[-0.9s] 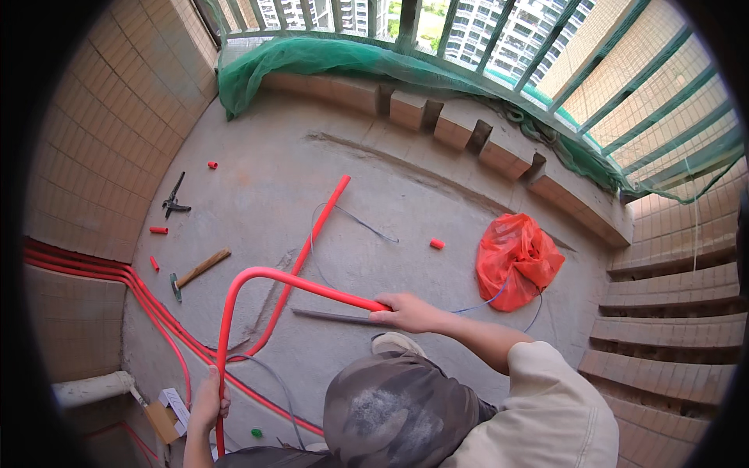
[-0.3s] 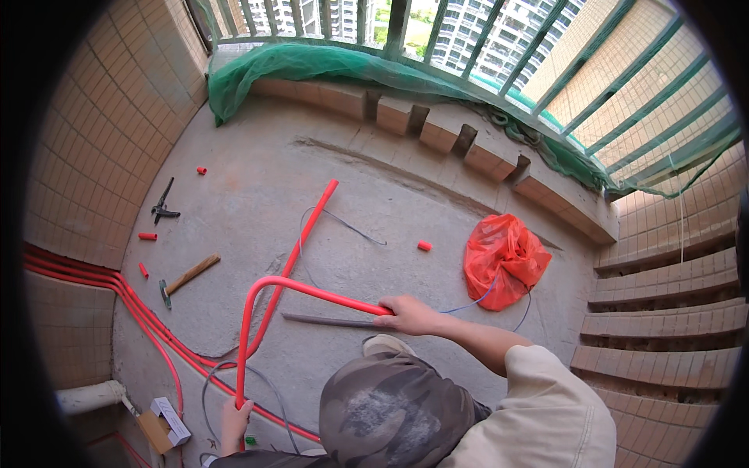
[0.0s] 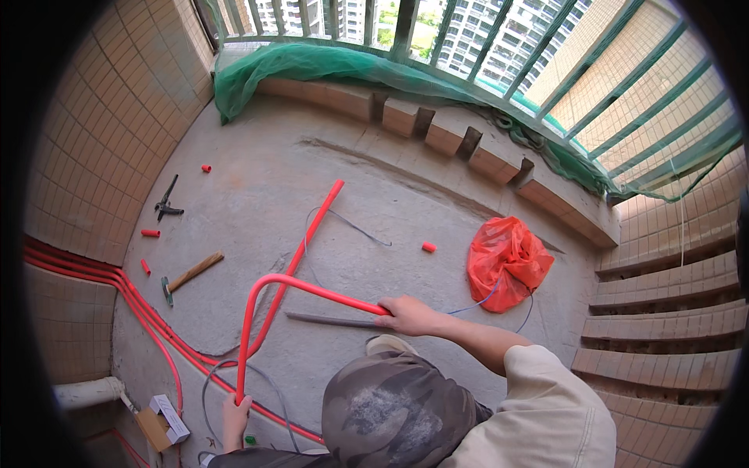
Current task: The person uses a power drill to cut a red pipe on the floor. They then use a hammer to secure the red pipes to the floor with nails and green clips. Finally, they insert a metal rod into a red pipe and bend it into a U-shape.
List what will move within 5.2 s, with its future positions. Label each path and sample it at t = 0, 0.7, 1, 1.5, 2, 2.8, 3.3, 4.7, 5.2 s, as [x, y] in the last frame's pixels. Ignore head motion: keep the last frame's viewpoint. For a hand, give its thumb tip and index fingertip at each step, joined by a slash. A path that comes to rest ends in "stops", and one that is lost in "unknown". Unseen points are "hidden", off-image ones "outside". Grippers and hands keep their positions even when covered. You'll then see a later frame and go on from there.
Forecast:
long red pipe with a bent end: [245, 335] [254, 339] [255, 342] [258, 343] [257, 344] [277, 352] [292, 362] [276, 381] [276, 381]
grey power cable: [208, 379] [208, 379] [208, 379] [208, 379] [208, 379] [208, 379] [208, 379] [224, 453] [252, 463]
left hand: [248, 399]/[245, 404] [255, 399]/[252, 405] [256, 400]/[252, 405] [259, 402]/[253, 406] [259, 402]/[252, 406] [256, 397]/[255, 408] [264, 410]/[260, 418] outside outside
right hand: [376, 322]/[382, 315] [376, 324]/[385, 317] [376, 324]/[385, 316] [376, 324]/[385, 316] [376, 324]/[382, 316] [379, 318]/[383, 309] [368, 299]/[367, 296] [376, 259]/[371, 248] [359, 284]/[357, 258]

